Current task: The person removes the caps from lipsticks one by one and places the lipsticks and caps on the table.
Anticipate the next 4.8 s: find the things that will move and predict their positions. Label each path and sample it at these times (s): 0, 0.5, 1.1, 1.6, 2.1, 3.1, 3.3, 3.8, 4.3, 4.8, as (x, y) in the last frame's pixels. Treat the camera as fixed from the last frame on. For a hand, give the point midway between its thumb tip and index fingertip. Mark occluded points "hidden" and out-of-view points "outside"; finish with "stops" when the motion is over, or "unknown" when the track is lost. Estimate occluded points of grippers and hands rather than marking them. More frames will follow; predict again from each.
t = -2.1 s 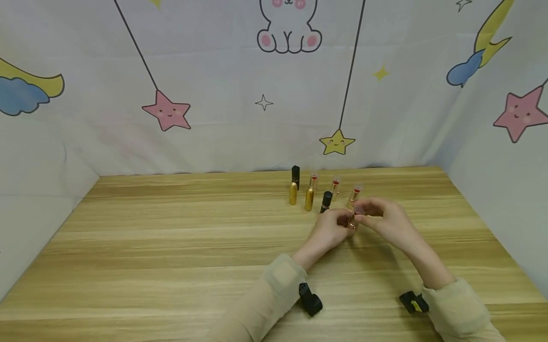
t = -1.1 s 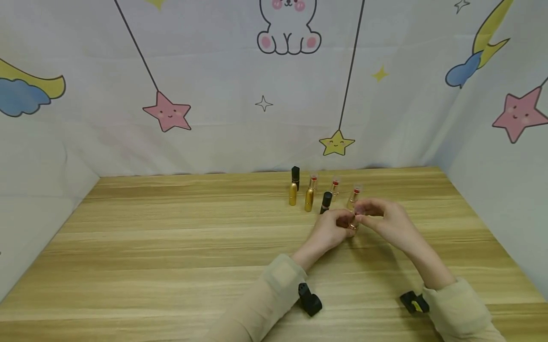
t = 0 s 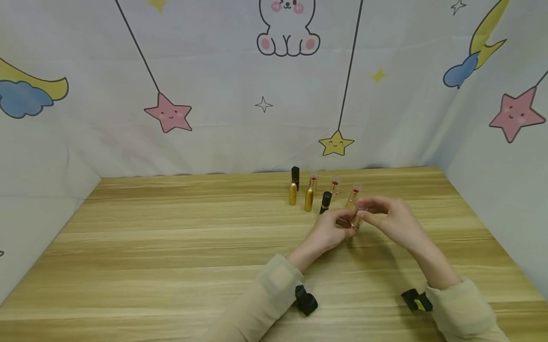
gold lipstick with red tip: (355, 223) (353, 224) (350, 224) (342, 228) (320, 226) (269, 212) (261, 209) (241, 200) (221, 195) (212, 196)
clear lipstick cap: (359, 212) (358, 212) (355, 212) (351, 213) (350, 213) (322, 217) (312, 215) (289, 209) (260, 200) (239, 199)
left hand: (351, 223) (350, 223) (346, 224) (337, 229) (316, 227) (269, 215) (260, 211) (240, 202) (221, 196) (210, 195)
right hand: (349, 207) (349, 206) (346, 206) (344, 205) (343, 207) (314, 218) (305, 217) (280, 211) (254, 201) (232, 200)

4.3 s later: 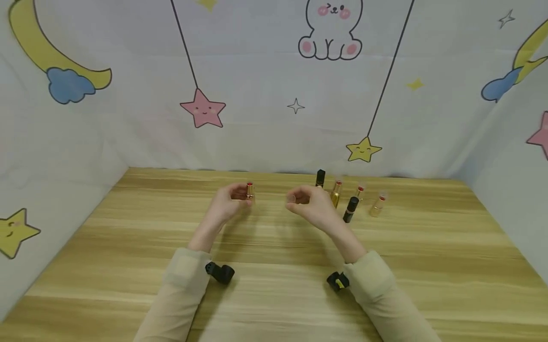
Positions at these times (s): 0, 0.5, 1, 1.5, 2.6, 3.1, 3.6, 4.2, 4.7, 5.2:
gold lipstick with red tip: (250, 193) (240, 193) (240, 196) (239, 200) stops
clear lipstick cap: (290, 200) (268, 198) (259, 196) (256, 198) stops
left hand: (247, 194) (236, 192) (236, 194) (237, 197) (236, 200) (234, 198) (228, 191) (227, 177) (240, 174) (254, 178)
right hand: (282, 201) (259, 198) (252, 196) (249, 197) (250, 199) (248, 198) (248, 188) (251, 182) (256, 179) (264, 180)

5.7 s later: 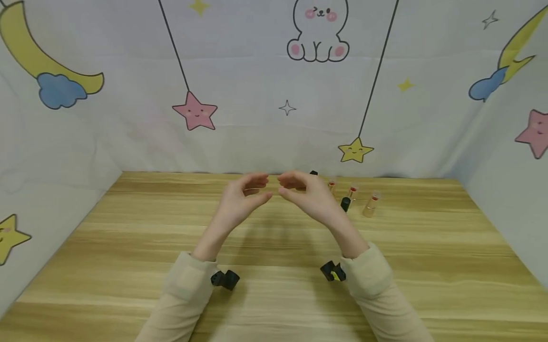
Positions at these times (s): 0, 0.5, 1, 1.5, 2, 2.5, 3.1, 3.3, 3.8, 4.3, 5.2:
left hand: (266, 184) (285, 183) (305, 191) (326, 206) (331, 215) (335, 215) (339, 217) (342, 217) stops
right hand: (273, 185) (294, 185) (314, 182) (335, 189) (342, 194) (340, 197) (340, 203) stops

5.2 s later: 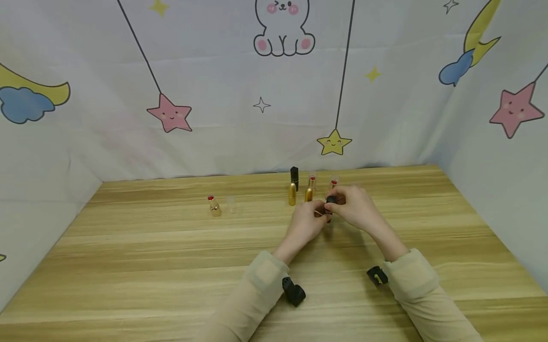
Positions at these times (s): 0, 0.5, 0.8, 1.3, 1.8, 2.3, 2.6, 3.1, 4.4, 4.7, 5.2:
black lipstick with pink tip: (327, 216) (327, 217) (327, 217) (327, 216) (327, 217) (326, 215) (325, 216) (319, 219) (269, 224) (255, 224) (237, 223)
black lipstick cap: (330, 200) (331, 200) (331, 200) (331, 200) (332, 199) (334, 197) (340, 198) (339, 205) (293, 220) (281, 218) (254, 214)
left hand: (325, 212) (325, 212) (324, 213) (325, 214) (324, 214) (322, 214) (321, 215) (316, 218) (267, 223) (253, 223) (234, 220)
right hand: (320, 201) (320, 201) (320, 201) (321, 200) (321, 199) (323, 198) (328, 199) (328, 204) (283, 219) (271, 219) (245, 216)

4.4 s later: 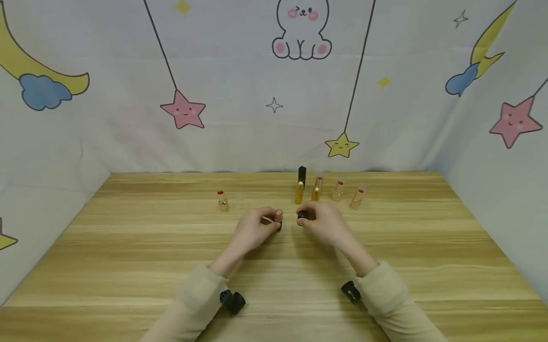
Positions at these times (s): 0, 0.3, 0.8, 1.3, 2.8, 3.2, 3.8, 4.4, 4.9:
black lipstick with pink tip: (278, 220) (264, 220) (247, 218) (230, 213) (218, 214) stops
black lipstick cap: (302, 217) (292, 215) (266, 210) (250, 208) (236, 214) stops
left hand: (276, 219) (263, 218) (244, 215) (228, 209) (216, 213) (215, 212) (215, 213) (215, 213) (213, 208)
right hand: (292, 216) (281, 215) (255, 211) (240, 208) (230, 214) (230, 216) (230, 217) (229, 219) (228, 213)

